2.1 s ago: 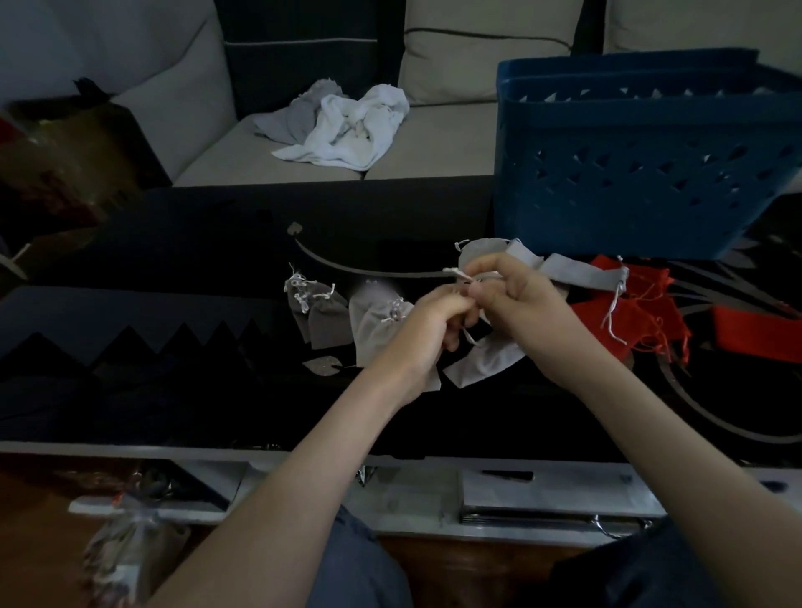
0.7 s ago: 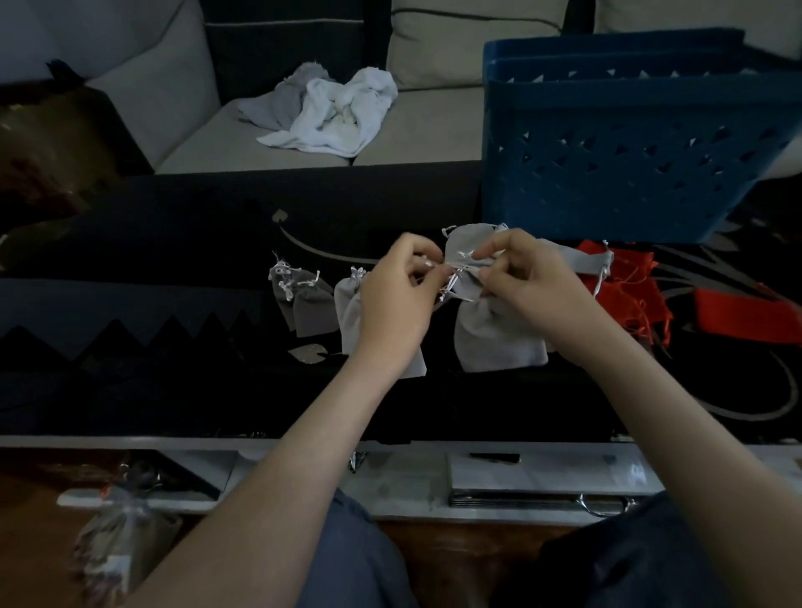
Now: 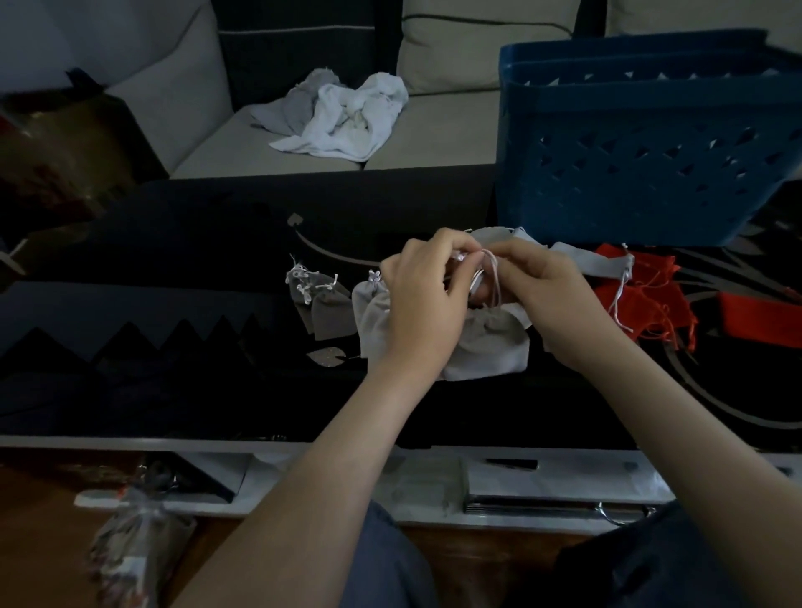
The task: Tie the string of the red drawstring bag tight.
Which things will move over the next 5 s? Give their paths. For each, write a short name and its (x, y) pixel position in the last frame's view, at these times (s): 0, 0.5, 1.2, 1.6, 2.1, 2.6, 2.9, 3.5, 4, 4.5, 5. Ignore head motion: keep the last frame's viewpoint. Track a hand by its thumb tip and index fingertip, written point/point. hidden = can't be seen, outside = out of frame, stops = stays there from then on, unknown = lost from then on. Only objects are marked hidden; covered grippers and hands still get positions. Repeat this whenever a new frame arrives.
gray drawstring bag: (487, 343) (495, 304) (497, 309) (472, 319) (472, 332) (489, 329) (486, 338) (469, 328) (462, 344) (473, 340) (470, 342)
left hand: (478, 250)/(478, 250) (455, 245)/(459, 254) (427, 248)/(439, 265) (460, 243)/(470, 252) (470, 263)/(472, 262) (495, 273)/(487, 265) (482, 271)/(485, 279) (466, 258)/(479, 261) (464, 268)/(471, 270) (465, 270)/(486, 270) (477, 268)/(481, 285)
right hand: (487, 259)/(465, 254) (515, 237)/(499, 239) (537, 224)/(534, 218) (476, 275)/(468, 273) (481, 268)/(475, 269) (487, 256)/(495, 264) (488, 248)/(497, 261) (484, 271)/(488, 297) (499, 260)/(497, 286) (473, 277)/(469, 255) (480, 277)/(475, 273)

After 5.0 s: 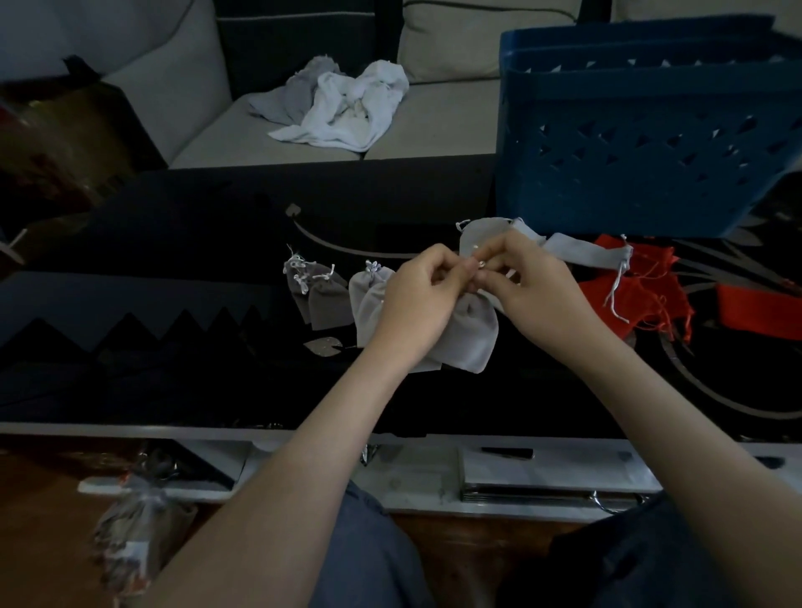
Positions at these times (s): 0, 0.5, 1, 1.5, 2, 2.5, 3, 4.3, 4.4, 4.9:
gray drawstring bag: (465, 332) (462, 341) (464, 333) (510, 322) (480, 338) (490, 341) (487, 330) (470, 315) (469, 316) (475, 293)
left hand: (473, 258)/(477, 275) (468, 263)/(477, 272) (470, 250)/(480, 257) (469, 260)/(480, 263) (471, 275)/(472, 281) (477, 285)/(479, 285) (479, 257)/(478, 256) (470, 252)/(462, 259) (466, 251)/(460, 258) (441, 244)/(448, 254)
right hand: (475, 267)/(470, 262) (479, 258)/(473, 254) (467, 272)/(461, 286) (480, 263)/(471, 271) (469, 285)/(476, 295) (469, 287)/(477, 289) (499, 250)/(485, 259) (480, 250)/(468, 264) (478, 251)/(467, 265) (497, 246)/(495, 263)

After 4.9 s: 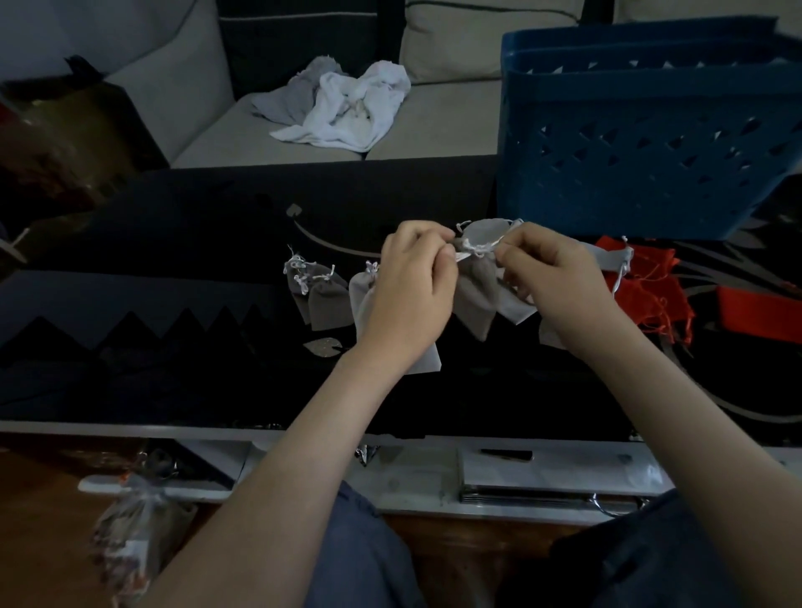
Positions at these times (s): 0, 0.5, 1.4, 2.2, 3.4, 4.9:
gray drawstring bag: (475, 295) (451, 304) (398, 324) (386, 310) stops
gray drawstring bag: (514, 306) (514, 306) (514, 306) (506, 284) (510, 293) (487, 303)
left hand: (440, 246)/(448, 255) (445, 259)/(452, 277) (376, 326)/(356, 285) (442, 298)/(467, 302) (494, 288)/(510, 275) (386, 231)/(416, 248)
right hand: (497, 248)/(495, 265) (443, 257)/(446, 254) (414, 312)/(427, 283) (513, 290)/(519, 289) (518, 234)/(491, 258) (481, 261)/(485, 256)

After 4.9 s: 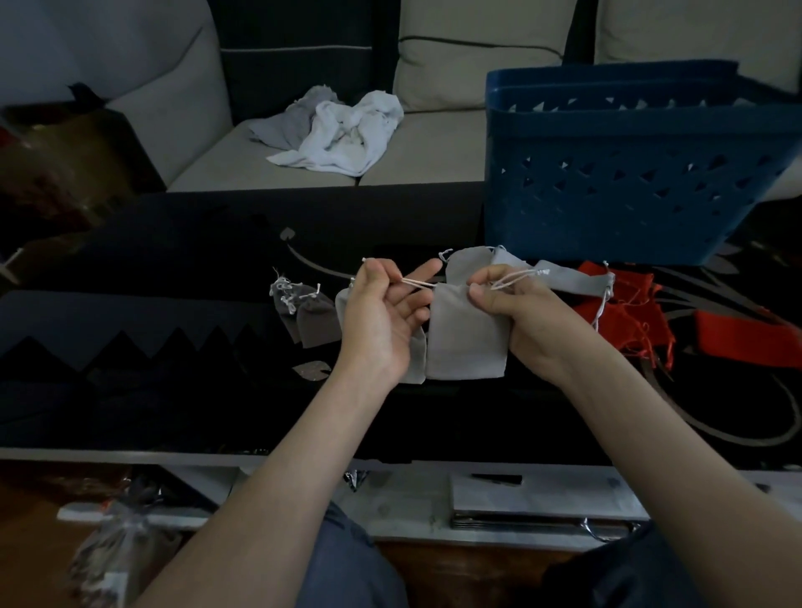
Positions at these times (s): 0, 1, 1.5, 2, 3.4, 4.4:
gray drawstring bag: (467, 331) (478, 327) (479, 372) (477, 379) (493, 385) (480, 371)
left hand: (374, 259)/(402, 276) (402, 258)/(421, 284) (430, 246)/(472, 316) (444, 277)/(472, 318) (456, 276)/(469, 333) (445, 276)/(462, 302)
right hand: (465, 287)/(469, 283) (526, 264)/(524, 269) (458, 289)/(453, 288) (441, 320)/(428, 297) (456, 289)/(448, 312) (462, 281)/(467, 282)

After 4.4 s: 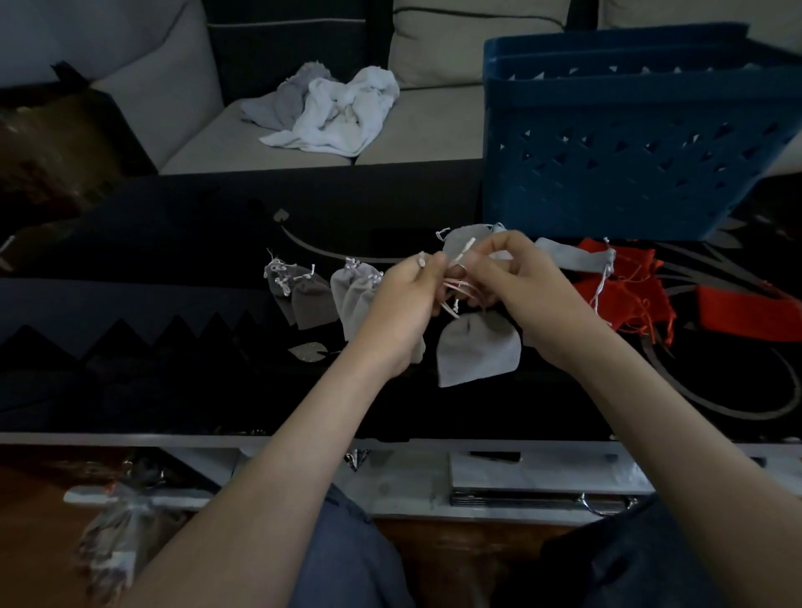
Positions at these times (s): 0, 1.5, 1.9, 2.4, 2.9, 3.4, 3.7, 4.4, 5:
gray drawstring bag: (477, 349) (456, 330) (492, 273) (469, 304) (456, 317) (457, 313) (467, 319) (456, 311) (437, 341)
left hand: (441, 252)/(459, 279) (461, 255)/(473, 240) (404, 253)/(423, 267) (436, 241)/(455, 263) (445, 260)/(437, 239) (454, 252)/(448, 232) (466, 261)/(454, 229) (455, 254)/(458, 265) (444, 259)/(447, 259)
right hand: (459, 256)/(464, 258) (486, 253)/(469, 258) (536, 233)/(547, 217) (463, 272)/(460, 263) (460, 260)/(454, 273) (459, 252)/(454, 257) (466, 248)/(458, 251) (453, 255)/(471, 210) (470, 291)/(472, 316)

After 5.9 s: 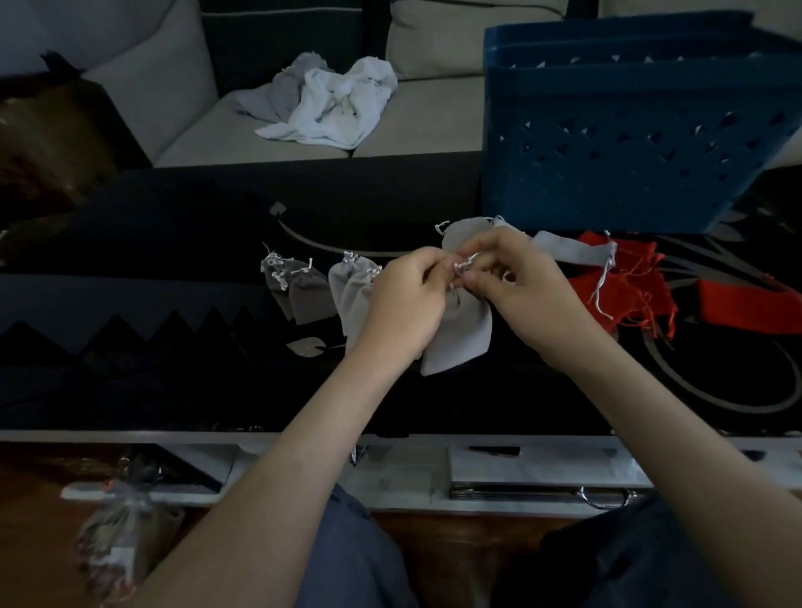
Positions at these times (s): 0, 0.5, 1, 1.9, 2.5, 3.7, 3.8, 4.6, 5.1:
gray drawstring bag: (457, 331) (454, 326) (463, 341) (460, 333) (478, 334) (482, 314) (484, 313) (472, 295) (389, 328)
left hand: (446, 259)/(466, 264) (454, 253)/(464, 268) (462, 264)/(473, 283) (456, 248)/(475, 255) (464, 283)/(466, 282) (466, 261)/(456, 258) (468, 260)/(457, 260) (443, 258)/(436, 262) (388, 312)/(362, 304)
right hand: (461, 270)/(456, 252) (465, 261)/(458, 257) (480, 259)/(471, 263) (456, 279)/(455, 287) (462, 286)/(460, 295) (472, 256)/(466, 267) (474, 252)/(470, 267) (478, 239)/(470, 254) (407, 307)/(410, 291)

